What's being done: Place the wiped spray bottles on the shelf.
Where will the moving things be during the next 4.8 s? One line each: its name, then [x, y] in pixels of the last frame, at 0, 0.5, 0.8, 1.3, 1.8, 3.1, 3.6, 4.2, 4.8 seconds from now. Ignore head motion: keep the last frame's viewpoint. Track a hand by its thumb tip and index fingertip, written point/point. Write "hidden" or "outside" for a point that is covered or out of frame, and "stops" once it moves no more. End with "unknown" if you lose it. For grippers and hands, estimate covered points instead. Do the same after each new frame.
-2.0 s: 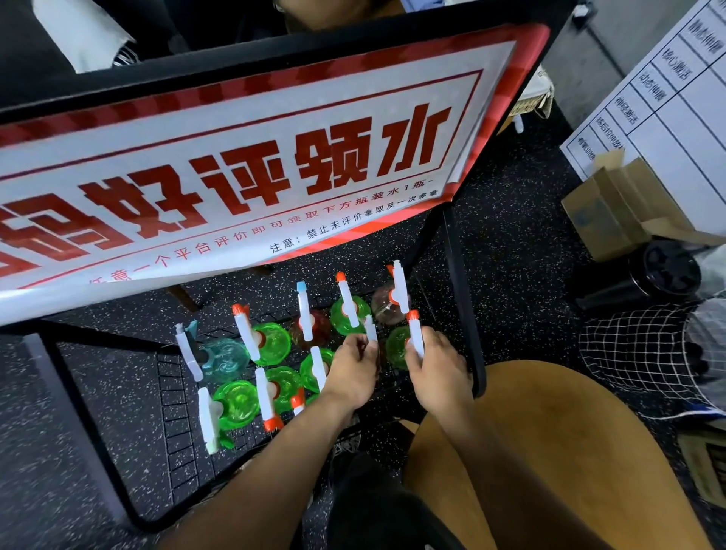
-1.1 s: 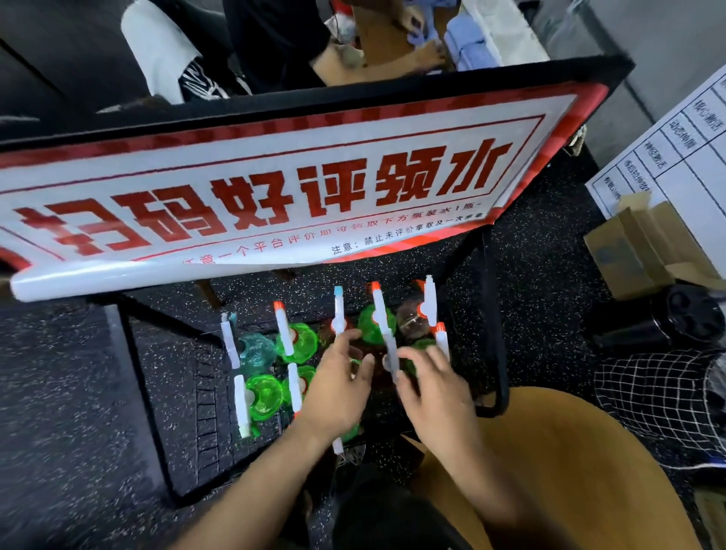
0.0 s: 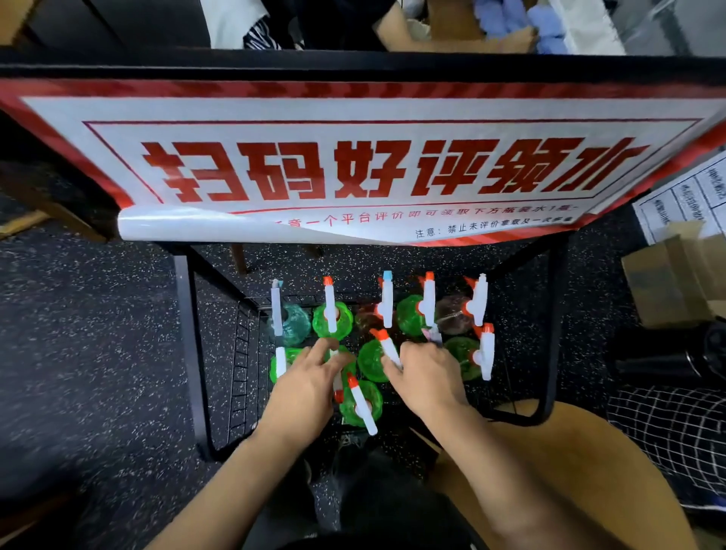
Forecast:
green spray bottle with pale green nozzle: [284, 363] [284, 363] [284, 363] [289, 369] [295, 376] [293, 361] [286, 357] stops
left hand: [315, 395]/[349, 359] [332, 380]/[334, 358] [344, 352]/[330, 345] [339, 336]/[322, 343] [269, 400]/[284, 374] [294, 360]/[286, 357] [302, 392]/[277, 399] [335, 371]/[323, 356] [346, 353]/[327, 341]
right hand: [386, 351]/[404, 365] [367, 381]/[396, 400] [355, 404]/[373, 401] [359, 393]/[374, 395] [357, 357]/[374, 373] [362, 384]/[382, 387] [360, 395]/[368, 382] [394, 355]/[409, 353] [434, 348]/[441, 351]

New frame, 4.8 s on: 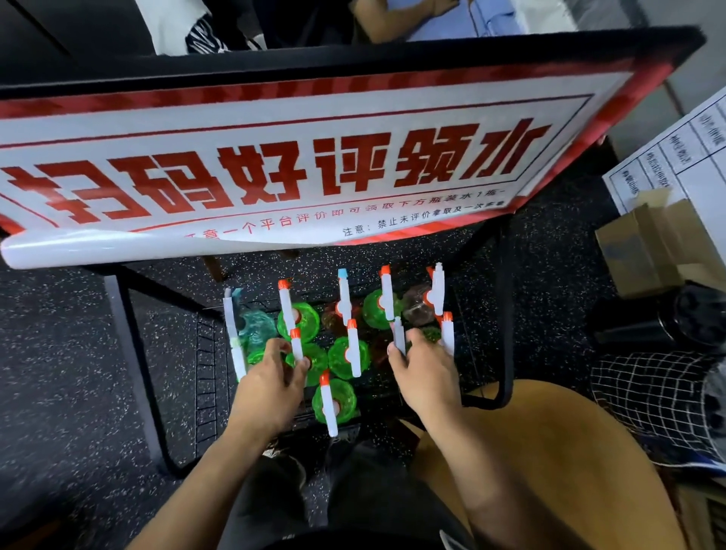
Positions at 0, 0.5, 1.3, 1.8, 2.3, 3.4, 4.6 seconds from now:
left hand: [304, 356]/[285, 345] [314, 349]/[299, 335] [323, 446]/[322, 413] outside outside outside unknown
right hand: [394, 341]/[403, 343] [400, 347]/[411, 333] [348, 467]/[367, 432] outside outside outside unknown

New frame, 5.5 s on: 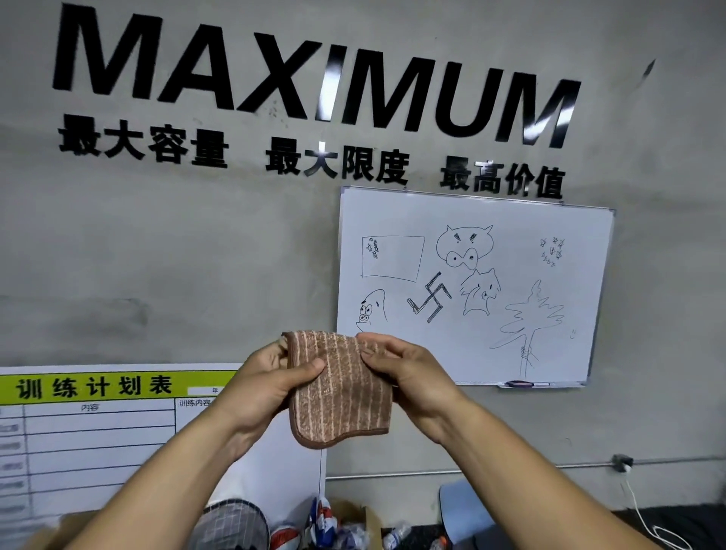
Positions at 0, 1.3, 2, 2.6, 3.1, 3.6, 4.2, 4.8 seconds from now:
brown striped cloth: [338, 386] [325, 362] [323, 364] [288, 432] outside outside hidden outside
left hand: [322, 366]/[322, 350] [295, 327]/[292, 341] [300, 365]/[305, 336] [286, 400]/[279, 385] outside outside outside outside
right hand: [359, 358]/[353, 341] [364, 321]/[362, 343] [343, 365]/[342, 333] [293, 421]/[287, 393] outside outside outside outside

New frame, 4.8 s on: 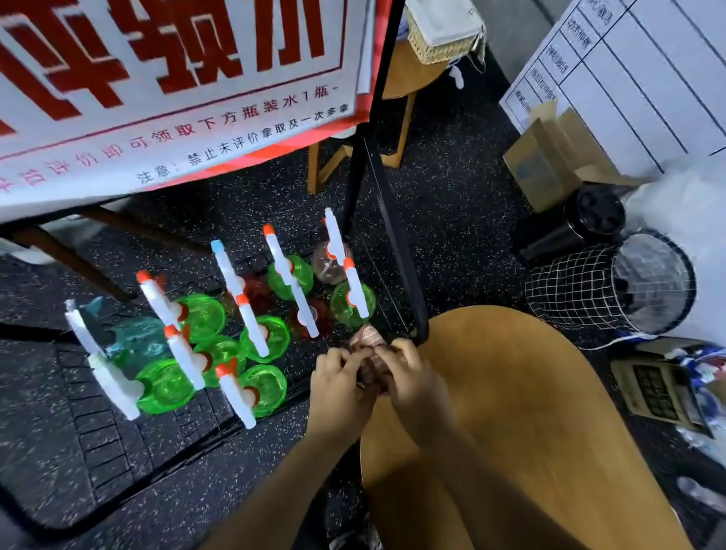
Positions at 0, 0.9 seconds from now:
right hand: [381, 368]/[375, 347] [384, 373]/[377, 361]

